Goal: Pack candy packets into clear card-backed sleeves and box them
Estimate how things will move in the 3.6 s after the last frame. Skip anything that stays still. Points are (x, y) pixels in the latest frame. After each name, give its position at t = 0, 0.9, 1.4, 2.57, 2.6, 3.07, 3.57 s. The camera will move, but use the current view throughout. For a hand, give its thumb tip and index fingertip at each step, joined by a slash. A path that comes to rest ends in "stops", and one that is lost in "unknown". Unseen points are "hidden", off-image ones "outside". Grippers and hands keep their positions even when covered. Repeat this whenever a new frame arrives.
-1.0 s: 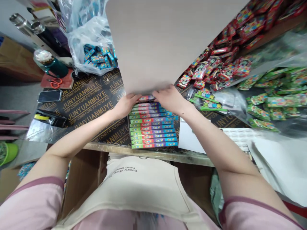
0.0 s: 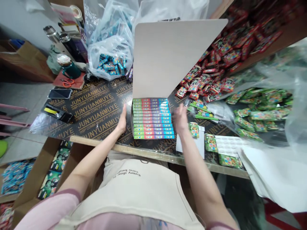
green printed candy display box: (152, 118) (152, 118) (147, 121) (145, 119) (146, 120) (134, 134) (128, 132)
left hand: (131, 109)/(130, 100) (123, 72)/(134, 76) (131, 139)/(125, 117) (139, 135)/(138, 116) (135, 129)/(135, 113) (113, 139)/(113, 131) (68, 120)/(60, 120)

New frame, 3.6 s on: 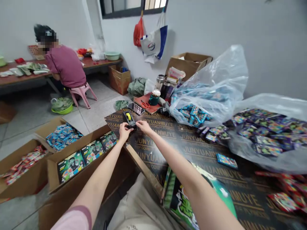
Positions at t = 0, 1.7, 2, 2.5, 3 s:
left hand: (133, 128)/(129, 124) outside/(204, 223) (183, 225)/(203, 220) outside/(204, 220) unknown
right hand: (134, 122)/(134, 123) outside outside outside outside

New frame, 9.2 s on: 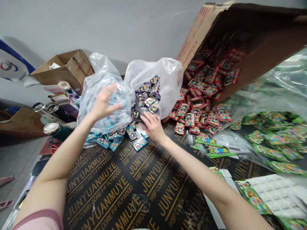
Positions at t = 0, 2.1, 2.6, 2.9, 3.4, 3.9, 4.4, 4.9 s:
clear plastic bag of blue candy packets: (105, 105) (97, 108) stops
clear plastic bag of green candy packets: (281, 112) (281, 112) outside outside outside outside stops
clear card-backed sleeve: hidden hidden hidden hidden hidden hidden (213, 149) (194, 154)
left hand: (120, 106)/(118, 95) (173, 144)/(171, 140) (232, 173)/(232, 167) (266, 172)/(265, 160) (260, 166)/(259, 152) (233, 162)/(224, 151) (197, 150)/(195, 151) (181, 155)/(180, 154)
right hand: (143, 127)/(141, 118) (207, 113)/(207, 112) outside unknown

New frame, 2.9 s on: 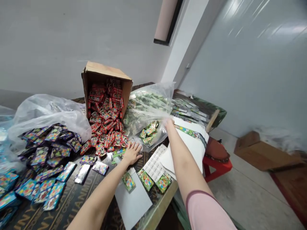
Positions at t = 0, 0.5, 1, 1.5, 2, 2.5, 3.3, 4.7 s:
clear plastic bag of green candy packets: (150, 104) (148, 96) (152, 105) stops
clear card-backed sleeve: hidden hidden hidden (120, 154) (105, 167) outside outside outside
left hand: (144, 155)/(144, 146) (144, 152)/(143, 143) (129, 158)/(126, 152) (111, 161)/(111, 163) (94, 175)/(96, 174) outside/(55, 219) outside outside

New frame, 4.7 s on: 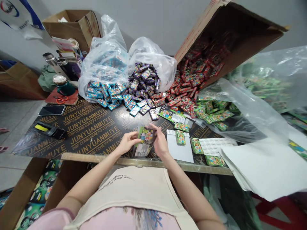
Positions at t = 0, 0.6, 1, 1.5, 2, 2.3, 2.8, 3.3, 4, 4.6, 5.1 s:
clear card-backed sleeve: (144, 141) (144, 142) (144, 144) (144, 146) (144, 147) (144, 147) (143, 145) (117, 135) (118, 138) (113, 138) (113, 137)
blue candy packet: hidden hidden hidden hidden hidden hidden hidden (134, 112) (141, 115) (143, 138) (146, 133)
left hand: (142, 140)/(143, 134) (138, 125)/(140, 129) (143, 132)/(143, 128) (144, 135)/(143, 133) (145, 135)/(142, 134) (145, 135)/(142, 134) (139, 133)/(140, 133) (108, 134)/(103, 127) (128, 144)/(133, 129) (125, 145)/(124, 128) (124, 141)/(123, 129)
right hand: (154, 128)/(148, 127) (157, 126)/(149, 124) (154, 131)/(151, 129) (150, 134)/(149, 135) (148, 137)/(148, 136) (149, 135)/(148, 137) (152, 133)/(148, 131) (133, 116)/(135, 107) (142, 122)/(139, 109) (148, 140)/(139, 133) (145, 139)/(147, 125)

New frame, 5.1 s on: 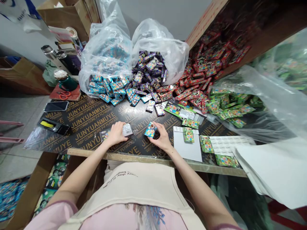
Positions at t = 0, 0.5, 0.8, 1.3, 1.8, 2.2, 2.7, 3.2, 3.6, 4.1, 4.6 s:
clear card-backed sleeve: (117, 134) (125, 134) (125, 134) (126, 134) (125, 133) (123, 133) (131, 132) (133, 131) (130, 132) (127, 132) (125, 133)
blue candy packet: (151, 130) (144, 134) (142, 133) hidden hidden hidden hidden hidden hidden hidden hidden
purple and white candy packet: (150, 106) (150, 106) (150, 106) (148, 106) (154, 120) (153, 128) (150, 133) hidden hidden hidden hidden
red candy packet: hidden hidden hidden hidden hidden hidden hidden hidden (159, 108) (155, 125) (157, 131)
left hand: (127, 138)/(127, 126) (132, 141)/(135, 126) (133, 142)/(135, 127) (133, 141)/(142, 128) (136, 139)/(138, 126) (132, 139)/(131, 120) (136, 139)/(139, 119) (139, 139)/(147, 123) (137, 140)/(145, 130) (136, 140)/(142, 126) (134, 140)/(136, 125)
right hand: (149, 136)/(152, 122) (144, 143)/(143, 128) (142, 144)/(145, 125) (145, 110)/(143, 104) (151, 123)/(154, 116) (156, 136)/(153, 123) (149, 140)/(147, 124) (161, 103)/(170, 93) (157, 112)/(162, 98) (160, 127)/(155, 117) (158, 138)/(159, 123)

